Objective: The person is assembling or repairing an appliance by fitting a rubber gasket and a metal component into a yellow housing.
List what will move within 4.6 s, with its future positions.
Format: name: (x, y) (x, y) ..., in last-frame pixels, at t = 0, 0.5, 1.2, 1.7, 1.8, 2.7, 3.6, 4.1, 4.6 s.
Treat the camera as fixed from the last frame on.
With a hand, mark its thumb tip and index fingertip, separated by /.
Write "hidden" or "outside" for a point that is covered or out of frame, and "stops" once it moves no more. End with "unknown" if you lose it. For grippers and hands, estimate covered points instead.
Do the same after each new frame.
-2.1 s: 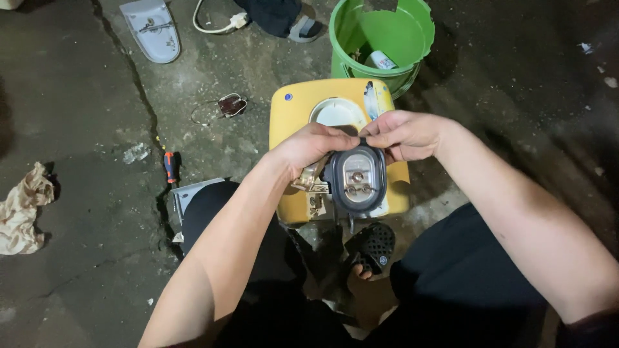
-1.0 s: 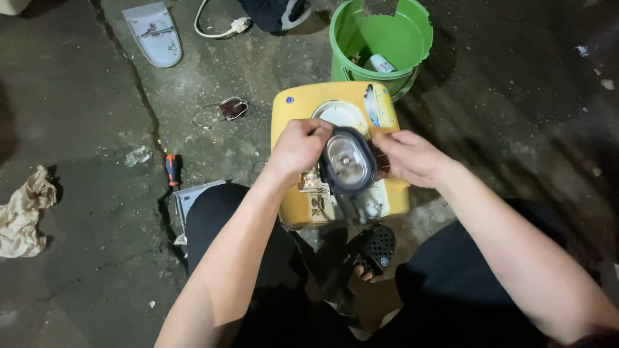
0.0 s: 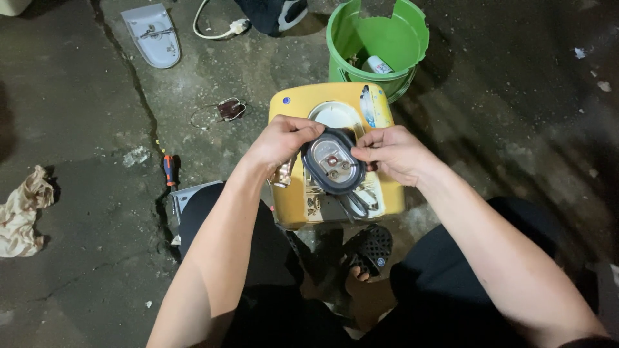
heating element with oval metal flange and black rubber gasket: (333, 161) (328, 161) (327, 162) (335, 158) (335, 158) (338, 164) (322, 169) (325, 161) (342, 160)
small brassy metal bracket: (282, 173) (273, 141) (291, 131) (304, 135) (303, 135) (316, 135) (288, 139) (296, 143) (316, 144)
left hand: (321, 135)/(328, 132) (326, 132)/(325, 131) (337, 137)/(339, 134) (351, 141)/(353, 137) (351, 138)/(354, 133) (352, 150)/(340, 137) (339, 148)/(324, 141) (344, 138)/(319, 121) (363, 135)/(334, 116)
right hand: (351, 151)/(355, 150) (346, 150)/(350, 148) (346, 148)/(351, 144) (352, 145)/(358, 146) (349, 144)/(356, 146) (359, 142)/(361, 160) (346, 146)/(347, 171) (349, 139)/(352, 165) (364, 151)/(361, 158)

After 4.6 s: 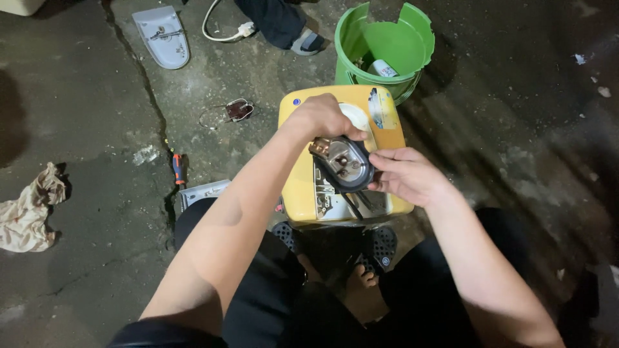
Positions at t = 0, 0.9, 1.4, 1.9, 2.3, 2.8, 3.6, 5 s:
heating element with oval metal flange and black rubber gasket: (345, 163) (355, 169) (349, 167) (337, 168) (322, 169) (324, 168) (332, 167) (330, 163)
small brassy metal bracket: (320, 147) (332, 151) (324, 148) (314, 144) (307, 141) (301, 150) (299, 150) (296, 158)
left hand: (366, 140)/(338, 121) (375, 151)/(355, 141) (366, 152)/(355, 141) (353, 156)/(343, 144) (338, 156)/(331, 147) (344, 146)/(339, 146) (337, 131)/(331, 133) (333, 130)/(324, 129)
right hand: (367, 155)/(363, 162) (382, 164)/(380, 167) (371, 165)/(373, 168) (360, 158)/(362, 166) (348, 161)/(349, 170) (349, 157)/(349, 171) (357, 178)/(351, 167) (357, 177)/(351, 172)

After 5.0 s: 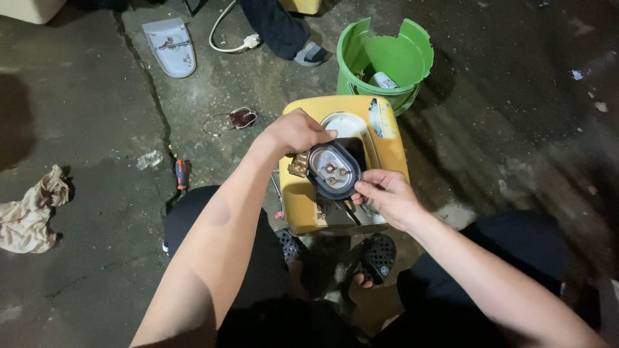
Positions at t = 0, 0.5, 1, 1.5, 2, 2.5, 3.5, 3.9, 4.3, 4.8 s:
heating element with oval metal flange and black rubber gasket: (333, 170) (331, 169) (343, 172) (353, 182) (353, 179) (365, 178) (363, 169) (365, 165) stops
small brassy metal bracket: (299, 164) (299, 164) (317, 165) (316, 175) (309, 175) (312, 178) stops
left hand: (335, 138)/(327, 137) (335, 135)/(328, 135) (338, 135)/(334, 136) (353, 147)/(349, 148) (344, 146)/(343, 148) (354, 148)/(347, 150) (354, 150)/(343, 144) (353, 155)/(345, 148) (351, 155)/(342, 151) (348, 155)/(338, 153)
right hand: (358, 184)/(353, 179) (358, 181)/(356, 180) (368, 166)/(364, 164) (364, 154)/(362, 145) (370, 152)/(362, 149) (364, 149)/(361, 143) (364, 151)/(360, 133) (365, 145)/(362, 129) (356, 211)/(358, 124) (355, 205)/(354, 122)

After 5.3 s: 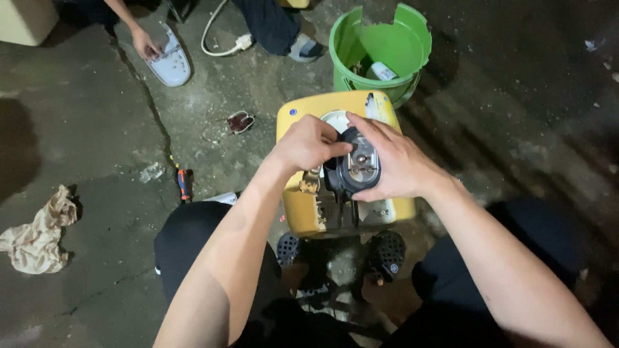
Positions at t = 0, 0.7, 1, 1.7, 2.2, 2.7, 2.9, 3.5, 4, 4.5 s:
heating element with oval metal flange and black rubber gasket: (361, 159) (360, 158) (349, 142) (357, 131) (361, 125) (366, 123) (364, 121) (359, 130) (360, 116) (353, 112)
small brassy metal bracket: (310, 181) (311, 181) (303, 171) (310, 170) (304, 167) (305, 168) (303, 165) (301, 167) (307, 163) (286, 172)
left hand: (344, 151)/(336, 149) (345, 146)/(342, 148) (336, 132)/(338, 125) (343, 125)/(345, 114) (344, 120)/(346, 94) (343, 119)/(344, 117) (343, 117)/(344, 116) (343, 125)/(340, 126) (339, 104)/(339, 96) (358, 172)/(336, 90)
right hand: (359, 200)/(349, 115) (373, 181)/(367, 103) (377, 138)/(372, 106) (379, 145)/(377, 108) (387, 142)/(381, 111) (391, 138)/(386, 112) (390, 138)/(385, 120) (380, 145)/(377, 130) (372, 136)/(376, 123) (354, 144)/(370, 125)

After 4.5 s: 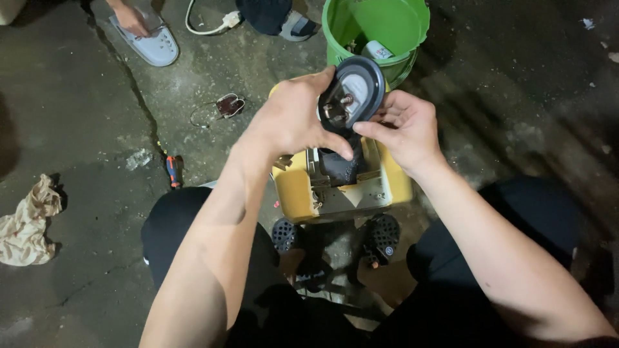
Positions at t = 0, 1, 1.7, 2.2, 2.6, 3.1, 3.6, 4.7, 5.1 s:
heating element with oval metal flange and black rubber gasket: (352, 96) (362, 102) (270, 143) (284, 137) (313, 138) (340, 137) (341, 138) (342, 142) (346, 134)
left hand: (359, 159)/(333, 73) (348, 145)/(341, 69) (267, 174)/(250, 106) (269, 163)/(263, 114) (296, 162)/(300, 119) (329, 161)/(327, 117) (324, 153)/(324, 119) (325, 144)/(326, 125) (325, 139)/(326, 124)
right hand: (354, 130)/(370, 110) (385, 158)/(411, 137) (358, 149)/(351, 121) (359, 151)/(351, 125) (344, 145)/(341, 130) (351, 144)/(353, 123) (354, 140)/(349, 121) (352, 141)/(353, 126) (354, 131)/(361, 118)

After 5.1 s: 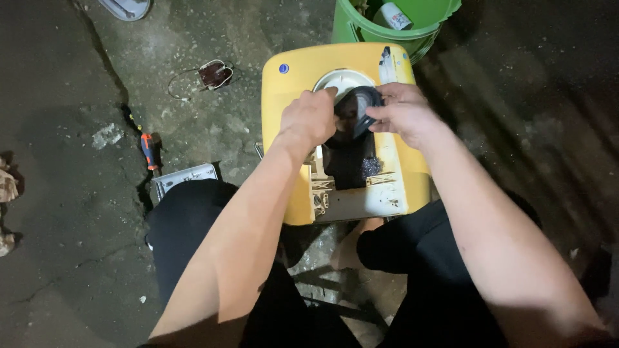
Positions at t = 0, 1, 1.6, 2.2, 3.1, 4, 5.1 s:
heating element with oval metal flange and black rubber gasket: (356, 113) (355, 137) (348, 136) (345, 135) (346, 135) (361, 131) (345, 121)
left hand: (332, 119)/(334, 100) (337, 152)/(339, 123) (329, 152)/(325, 134) (335, 154)/(335, 156) (329, 147)/(330, 145) (352, 160)/(340, 147) (336, 129)/(321, 123)
right hand: (366, 111)/(373, 94) (367, 151)/(356, 127) (365, 139)/(354, 135) (376, 132)/(360, 129) (369, 139)/(354, 132) (369, 134)/(375, 124) (356, 145)/(362, 123)

